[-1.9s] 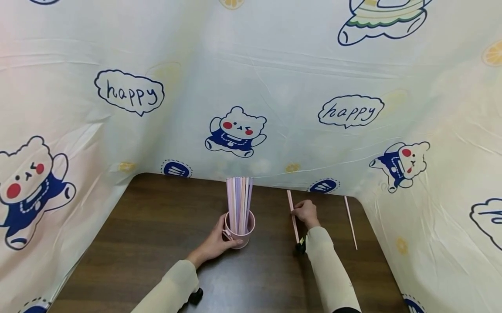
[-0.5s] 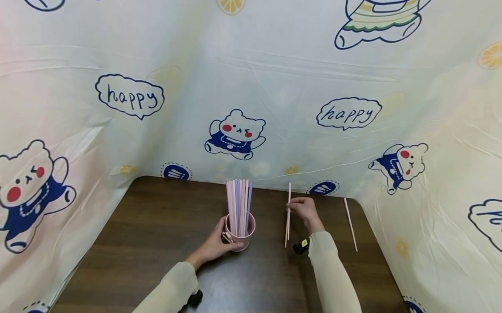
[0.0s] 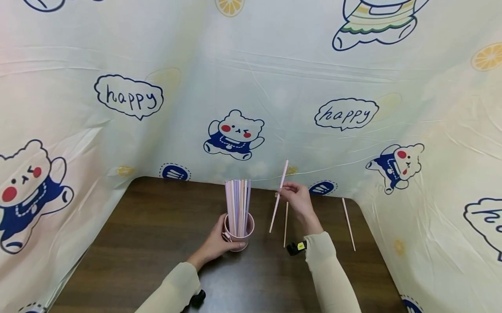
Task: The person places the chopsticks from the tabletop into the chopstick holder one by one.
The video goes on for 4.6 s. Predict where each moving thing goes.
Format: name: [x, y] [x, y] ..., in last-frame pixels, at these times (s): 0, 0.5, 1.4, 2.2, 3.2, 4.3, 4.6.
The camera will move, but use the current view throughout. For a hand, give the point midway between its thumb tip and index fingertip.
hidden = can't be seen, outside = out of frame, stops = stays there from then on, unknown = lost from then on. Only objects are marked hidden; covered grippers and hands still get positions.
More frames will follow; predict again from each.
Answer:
pink straw-like chopstick: [278, 197] [265, 192] [251, 207] stops
peach straw-like chopstick: [285, 223] [285, 223] [285, 223] [285, 223] [285, 223] [274, 222] [274, 219]
right hand: [272, 188] [258, 187] [242, 209] [249, 201] [282, 201] [268, 212] [269, 207]

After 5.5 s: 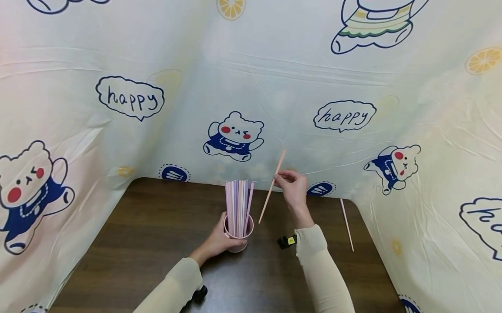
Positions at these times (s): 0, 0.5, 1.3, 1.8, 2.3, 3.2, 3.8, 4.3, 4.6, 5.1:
peach straw-like chopstick: [272, 186] [259, 195] [249, 208] stops
pale pink straw-like chopstick: [347, 225] [347, 225] [347, 225] [347, 225] [347, 225] [347, 225] [347, 225] [345, 222] [342, 222] [330, 223]
right hand: [268, 175] [253, 187] [240, 206] [248, 200] [271, 196] [332, 211] [345, 221] [342, 223] [336, 223] [325, 226]

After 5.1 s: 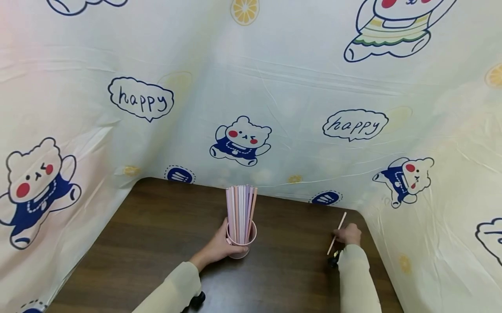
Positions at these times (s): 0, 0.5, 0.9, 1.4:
pale pink straw-like chopstick: [336, 234] [321, 223] [310, 204] [290, 191]
right hand: [330, 236] [313, 223] [303, 205] [282, 191]

